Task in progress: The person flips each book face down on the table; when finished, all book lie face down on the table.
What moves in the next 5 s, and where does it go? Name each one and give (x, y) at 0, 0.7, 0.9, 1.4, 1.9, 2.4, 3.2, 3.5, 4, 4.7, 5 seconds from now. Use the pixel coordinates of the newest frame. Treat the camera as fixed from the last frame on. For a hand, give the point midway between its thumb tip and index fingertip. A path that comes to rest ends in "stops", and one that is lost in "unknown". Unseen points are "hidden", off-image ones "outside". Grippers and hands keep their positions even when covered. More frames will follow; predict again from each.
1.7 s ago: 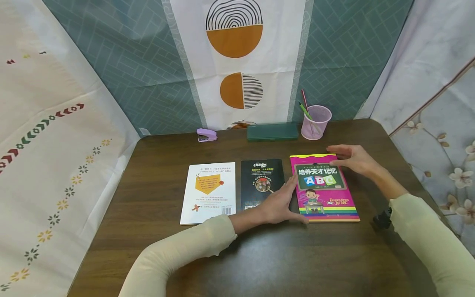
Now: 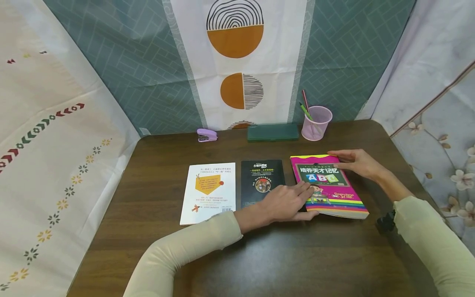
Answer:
pink book with rainbow stripes: (326, 183) (328, 169) (328, 168) (329, 158) (320, 149) (317, 146) (318, 158) (315, 163) (314, 167) (312, 175) (313, 178)
left hand: (314, 202) (312, 179) (311, 177) (303, 165) (294, 148) (278, 147) (276, 174) (278, 182) (282, 192) (288, 202) (290, 205)
right hand: (329, 159) (331, 158) (332, 159) (336, 155) (343, 147) (348, 140) (347, 131) (342, 130) (333, 132) (323, 135) (319, 138)

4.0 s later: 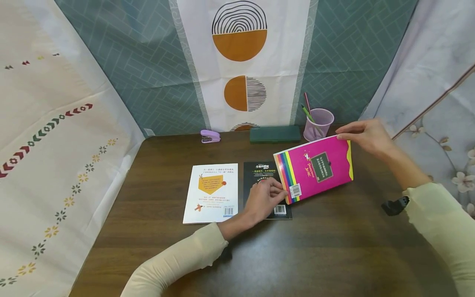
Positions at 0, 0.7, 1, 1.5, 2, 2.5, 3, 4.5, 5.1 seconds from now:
pink book with rainbow stripes: (315, 167) (314, 175) (315, 178) (314, 180) (315, 180) (314, 182) stops
left hand: (284, 192) (290, 202) (292, 205) (294, 206) (294, 209) (295, 211) (285, 190) (285, 183) (287, 188)
right hand: (335, 133) (324, 137) (321, 140) (317, 142) (316, 144) (316, 146) (319, 146) (341, 176) (342, 175)

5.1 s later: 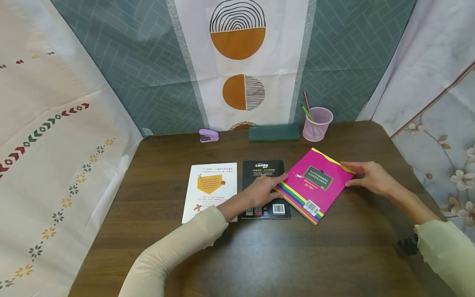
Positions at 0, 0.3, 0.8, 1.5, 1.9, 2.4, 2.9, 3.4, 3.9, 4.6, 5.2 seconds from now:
left hand: (286, 187) (287, 192) (292, 201) (297, 206) (298, 209) (300, 210) (301, 209) (297, 204) (259, 183) (221, 186) (219, 191)
right hand: (342, 174) (342, 172) (341, 167) (337, 162) (333, 160) (331, 157) (330, 156) (322, 157) (307, 169) (310, 179) (310, 183)

